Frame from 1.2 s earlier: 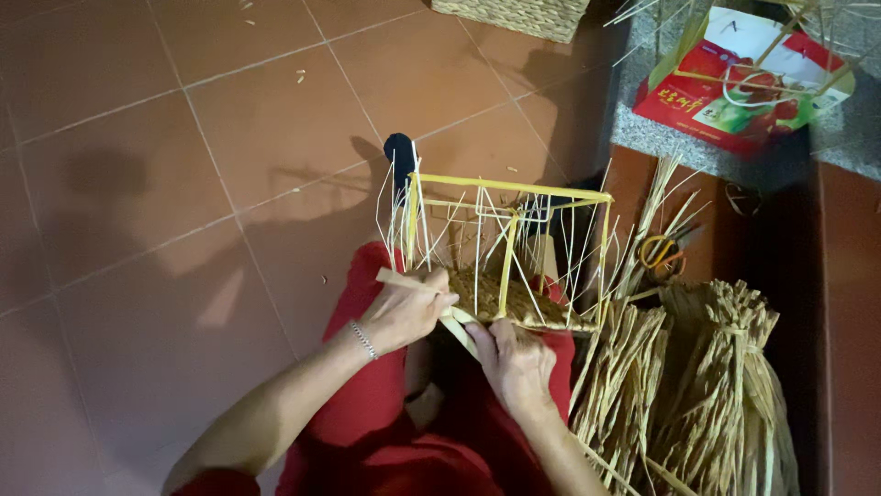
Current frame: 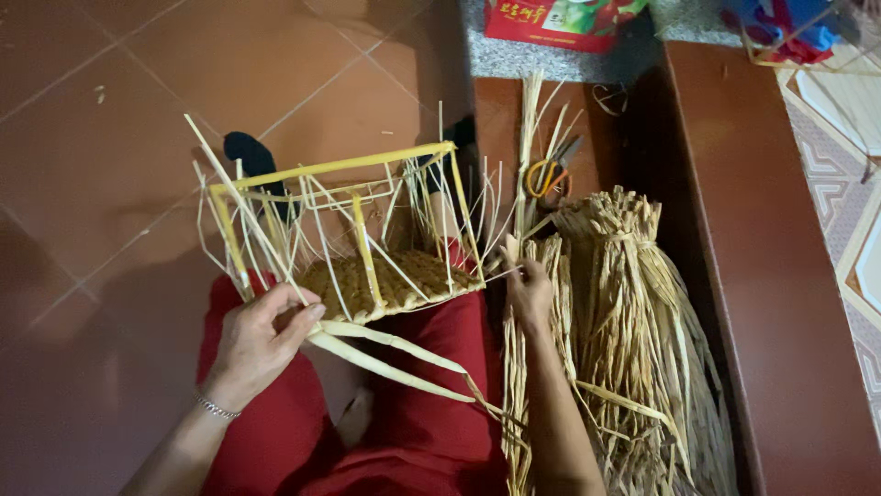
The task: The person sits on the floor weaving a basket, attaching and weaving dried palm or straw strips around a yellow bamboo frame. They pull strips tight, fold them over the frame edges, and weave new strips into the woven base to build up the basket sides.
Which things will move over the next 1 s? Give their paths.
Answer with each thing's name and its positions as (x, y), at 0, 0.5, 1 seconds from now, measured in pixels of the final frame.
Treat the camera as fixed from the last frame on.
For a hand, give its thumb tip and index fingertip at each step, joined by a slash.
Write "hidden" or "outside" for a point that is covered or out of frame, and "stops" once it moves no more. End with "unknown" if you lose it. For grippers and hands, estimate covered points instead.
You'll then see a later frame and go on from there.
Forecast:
yellow-framed basket with woven base: (352, 245) (360, 234) (361, 229)
flat dried straw strip: (251, 218) (248, 309) (274, 445)
left hand: (319, 308)/(316, 300) (319, 313)/(315, 307) (316, 336)/(319, 327)
right hand: (514, 270)/(515, 269) (406, 332)/(415, 316) (342, 304)/(353, 299)

